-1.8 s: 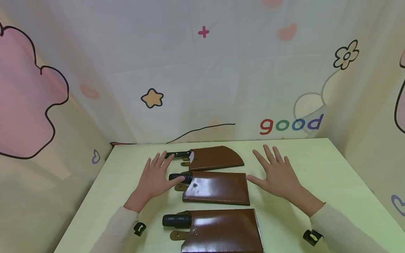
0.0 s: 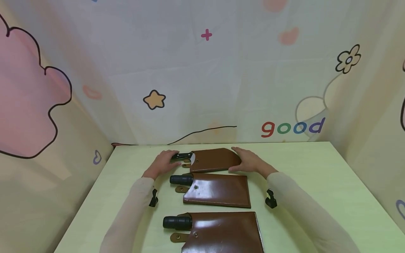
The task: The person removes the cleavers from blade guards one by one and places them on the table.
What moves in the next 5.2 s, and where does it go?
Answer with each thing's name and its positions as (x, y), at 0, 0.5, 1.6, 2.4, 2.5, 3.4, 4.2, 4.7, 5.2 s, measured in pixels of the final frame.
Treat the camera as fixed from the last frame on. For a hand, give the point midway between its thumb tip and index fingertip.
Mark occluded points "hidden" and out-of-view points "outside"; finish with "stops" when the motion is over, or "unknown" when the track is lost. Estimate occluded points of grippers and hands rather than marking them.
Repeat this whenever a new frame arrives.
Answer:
silver cleaver with black handle: (184, 156) (185, 156) (184, 145) (190, 147) (190, 147) (188, 149) (188, 151) (184, 150) (177, 154)
curved brown leather blade guard: (215, 160) (214, 160) (213, 150) (220, 149) (220, 149) (228, 150) (235, 151) (242, 150) (245, 152)
left hand: (183, 155) (183, 154) (182, 144) (181, 144) (180, 144) (173, 145) (169, 146) (163, 145) (156, 148)

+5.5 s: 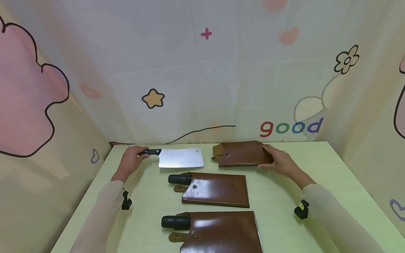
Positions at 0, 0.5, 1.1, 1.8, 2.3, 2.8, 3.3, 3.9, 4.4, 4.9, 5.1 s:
left hand: (154, 150) (155, 152) (156, 156) (156, 153) (166, 156) (178, 167) (184, 174) stops
right hand: (259, 154) (258, 157) (257, 161) (258, 160) (253, 160) (247, 171) (240, 183) (237, 186) stops

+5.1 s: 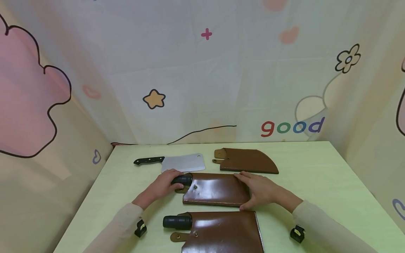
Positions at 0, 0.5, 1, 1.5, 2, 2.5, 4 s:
right hand: (236, 186) (238, 183) (240, 182) (240, 182) (240, 183) (241, 183) (246, 184)

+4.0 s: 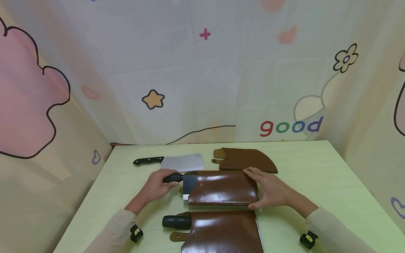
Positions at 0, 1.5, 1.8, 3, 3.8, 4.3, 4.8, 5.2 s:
black-bladed cleaver: (186, 183) (182, 185) (182, 185) (173, 190) stops
rectangular brown leather blade guard: (225, 188) (233, 187) (237, 187) (255, 188) (255, 190) stops
left hand: (183, 175) (171, 175) (167, 174) (155, 179) (157, 181) (158, 182) (157, 180) (158, 178)
right hand: (245, 183) (253, 183) (257, 183) (275, 185) (275, 187) stops

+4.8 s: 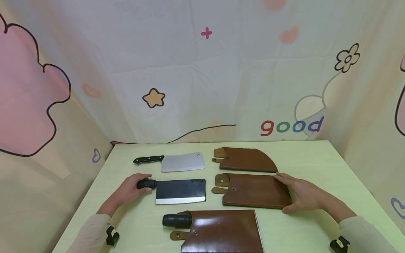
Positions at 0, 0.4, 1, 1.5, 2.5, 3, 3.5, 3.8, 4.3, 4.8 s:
black-bladed cleaver: (178, 221) (178, 221) (178, 221) (178, 221) (179, 220) (179, 220) (180, 217) (179, 213) stops
left hand: (157, 179) (159, 177) (174, 192) (182, 206) (187, 217) (187, 216) (187, 212) (186, 208) stops
right hand: (274, 187) (273, 187) (261, 194) (250, 213) (243, 226) (243, 227) (245, 225) (247, 220) (248, 216) (247, 217)

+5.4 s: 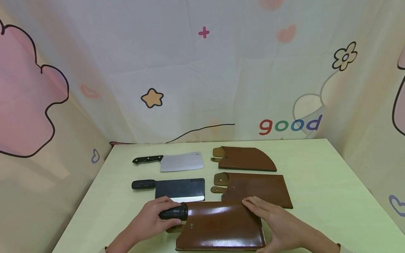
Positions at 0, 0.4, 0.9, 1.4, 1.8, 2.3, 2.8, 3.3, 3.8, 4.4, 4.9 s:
black-bladed cleaver: (176, 213) (176, 212) (178, 213) (178, 214) (181, 217) (180, 218) (178, 218) (176, 218) (175, 219) (173, 218) (170, 219)
rectangular brown leather blade guard: (221, 226) (221, 225) (223, 224) (225, 225) (228, 224) (231, 224) (237, 223) (241, 223) (243, 224) (249, 223) (257, 224)
left hand: (186, 208) (186, 208) (182, 206) (180, 207) (176, 206) (173, 205) (168, 203) (164, 203) (160, 203) (154, 202) (150, 203)
right hand: (246, 217) (246, 217) (248, 217) (248, 218) (252, 217) (255, 217) (261, 217) (265, 217) (266, 218) (272, 219) (280, 220)

